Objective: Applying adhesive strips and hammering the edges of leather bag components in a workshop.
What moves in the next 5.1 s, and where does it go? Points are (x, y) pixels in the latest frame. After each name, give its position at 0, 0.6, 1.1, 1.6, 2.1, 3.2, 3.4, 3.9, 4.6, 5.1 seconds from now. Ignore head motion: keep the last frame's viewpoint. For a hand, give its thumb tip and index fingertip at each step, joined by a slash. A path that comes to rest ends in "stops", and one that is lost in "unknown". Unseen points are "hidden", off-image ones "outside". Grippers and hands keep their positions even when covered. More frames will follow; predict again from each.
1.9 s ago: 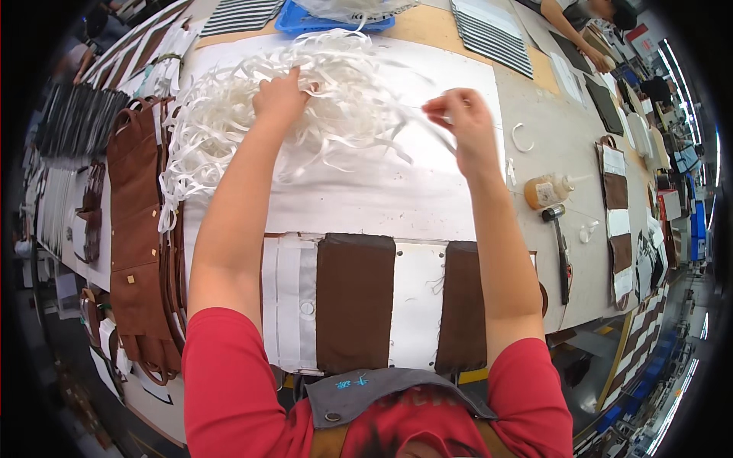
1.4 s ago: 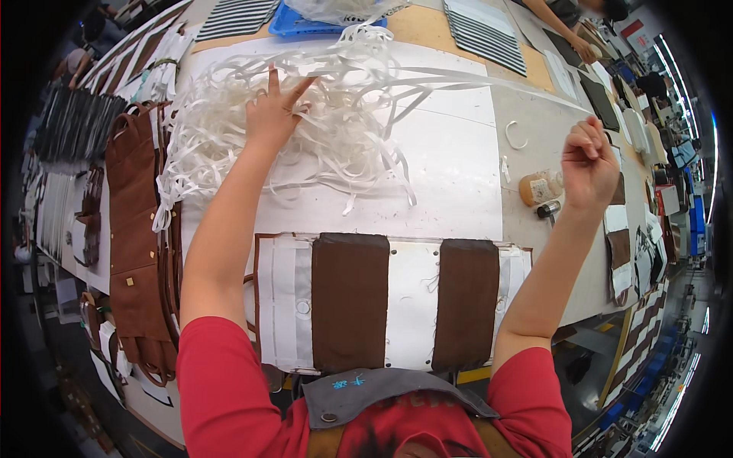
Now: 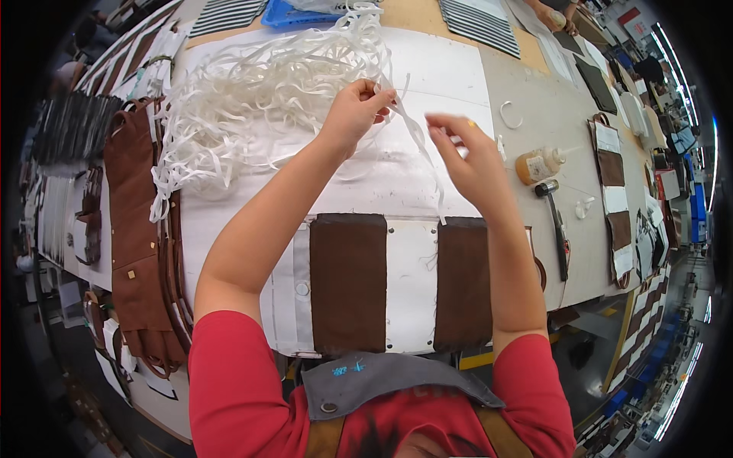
white adhesive strip: (412, 128) (463, 98) (587, 171) (443, 276) (406, 275) (409, 233) (406, 233) (389, 246) (389, 230) (378, 215)
tangled pile of white strips: (261, 101) (291, 99) (265, 82) (228, 157) stops
left hand: (391, 91)/(386, 96) (332, 72)/(327, 61) (302, 67)/(280, 44) (436, 237)/(441, 220) (321, 280)/(321, 288) (284, 234)/(284, 223) (289, 236)/(289, 222) (307, 257)/(312, 253) (294, 248)/(295, 234) (297, 247)/(298, 236)
right hand: (431, 134)/(427, 124) (454, 40)/(455, 48) (653, 210)/(652, 205) (477, 290)/(478, 286) (468, 276)/(468, 277) (524, 237)/(522, 233) (529, 235)/(527, 233) (406, 222)/(399, 214) (301, 220)/(299, 215) (293, 203)/(297, 201)

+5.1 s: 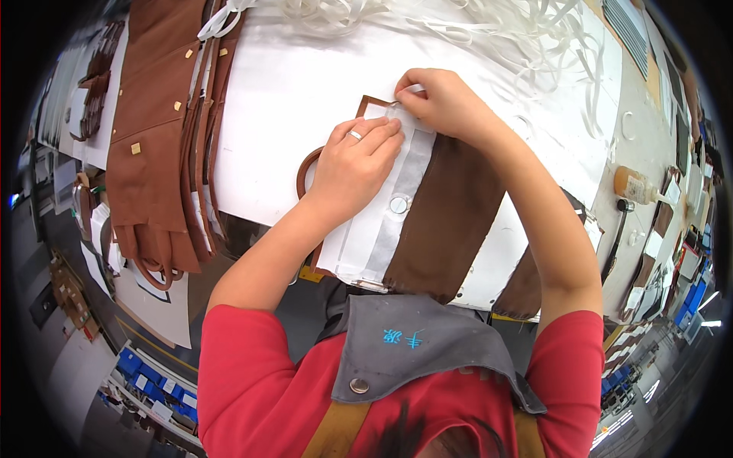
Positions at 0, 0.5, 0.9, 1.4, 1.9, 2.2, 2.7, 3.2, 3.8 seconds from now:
white adhesive strip: (504, 155) (501, 145) (470, 96) (481, 188) (489, 223) (490, 224) (501, 206) (500, 202) (496, 195)
left hand: (390, 149)/(398, 137) (389, 145)/(396, 133) (390, 144)/(396, 129) (439, 182)/(434, 150) (388, 147)/(397, 139) (408, 176)/(424, 174) (376, 148)/(395, 137) (382, 154)/(397, 134) (379, 158)/(395, 137)
right hand: (400, 94)/(403, 94) (395, 107)/(394, 95) (471, 68)/(461, 65) (473, 154)/(458, 138) (504, 226)/(499, 223) (480, 180)/(460, 166) (437, 133)/(437, 135) (416, 117)/(420, 125) (415, 116)/(413, 127)

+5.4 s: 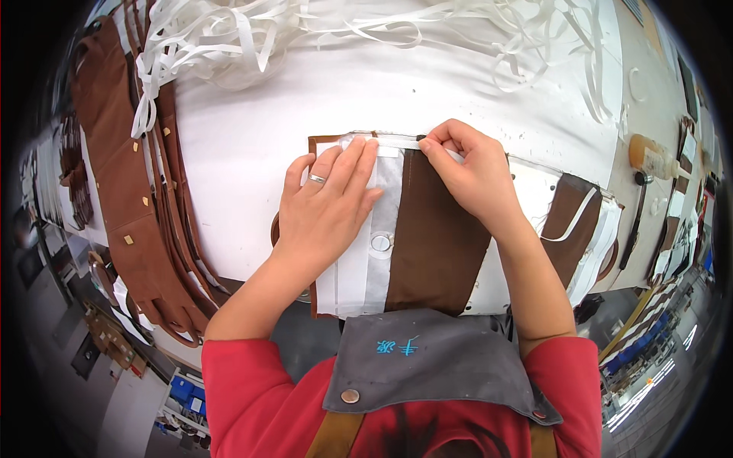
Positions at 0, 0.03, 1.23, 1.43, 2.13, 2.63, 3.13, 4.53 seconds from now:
white adhesive strip: (510, 206) (510, 206) (512, 195) (511, 197) (514, 175) (504, 171) (510, 163) (517, 165)
left hand: (369, 188)/(379, 147) (370, 189)/(380, 148) (405, 194)/(417, 147) (422, 208)/(437, 160) (418, 205)/(437, 161) (455, 219)/(470, 173) (461, 204)/(488, 161) (482, 209)/(502, 167)
right hand: (425, 145)/(431, 148) (425, 145)/(431, 148) (454, 153)/(459, 153) (457, 153)/(464, 155) (492, 159)/(492, 163) (486, 159)/(490, 162) (523, 168)/(522, 170) (539, 172)/(540, 174)

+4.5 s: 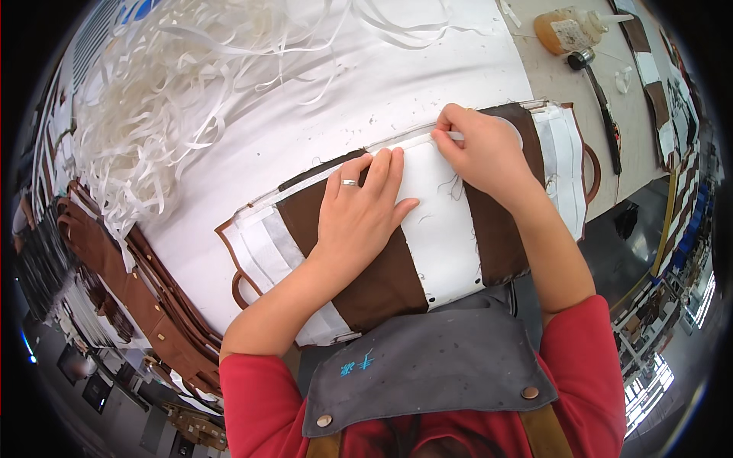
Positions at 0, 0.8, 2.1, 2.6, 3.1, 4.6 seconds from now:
white adhesive strip: (412, 140) (414, 141) (405, 144) (400, 148) (395, 154) (392, 149)
left hand: (403, 201)/(394, 153) (434, 185)/(438, 140) (482, 178)/(479, 133) (479, 166)/(481, 124) (504, 167)/(505, 126) (521, 151)/(525, 112)
right hand: (440, 132)/(445, 133) (470, 122)/(474, 121) (495, 118)/(501, 117) (517, 113)/(518, 114) (537, 119)/(538, 121) (549, 136)/(540, 115)

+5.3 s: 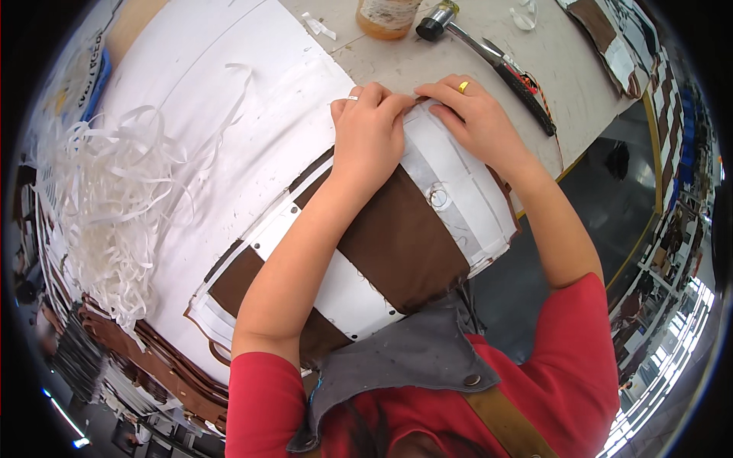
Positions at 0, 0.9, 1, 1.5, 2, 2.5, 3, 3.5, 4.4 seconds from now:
left hand: (399, 113)/(405, 105) (391, 112)/(385, 111) (388, 114)/(385, 113) (381, 130)/(400, 113) (378, 126)/(375, 114) (378, 116)/(380, 114) (374, 129)/(386, 122) (374, 135)/(391, 115) (361, 130)/(364, 128)
right hand: (436, 108)/(425, 92) (439, 129)/(410, 112) (439, 130)/(408, 113) (435, 127)/(414, 109) (438, 126)/(415, 113) (430, 135)/(399, 119) (434, 128)/(412, 111) (422, 125)/(407, 108) (421, 138)/(386, 120)

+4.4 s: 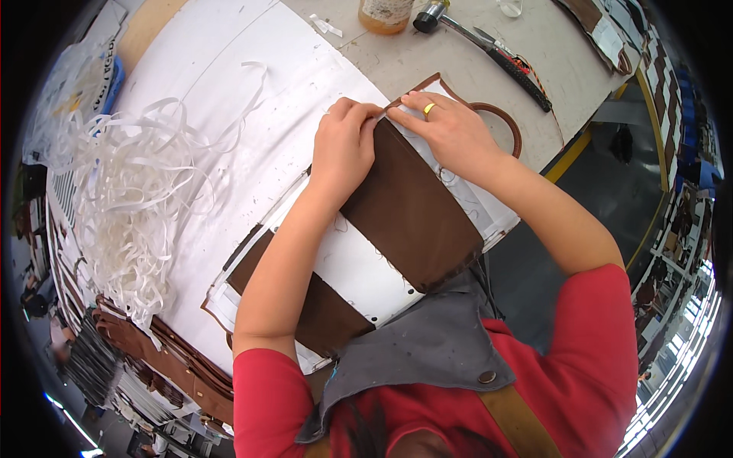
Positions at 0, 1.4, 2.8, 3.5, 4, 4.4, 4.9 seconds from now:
white adhesive strip: (286, 204) (286, 206) (287, 203) (286, 204) (294, 191) (290, 193) (290, 196)
left hand: (371, 119)/(374, 117) (358, 138)/(370, 124) (341, 153)/(358, 132) (326, 166)/(343, 140) (313, 173)/(322, 160) (310, 177)/(305, 167) (308, 183)/(311, 174)
right hand: (428, 123)/(393, 107) (418, 128)/(391, 107) (404, 117)/(381, 103) (387, 131)/(367, 120) (355, 163)/(335, 154) (332, 168)/(318, 160) (338, 166)/(329, 168)

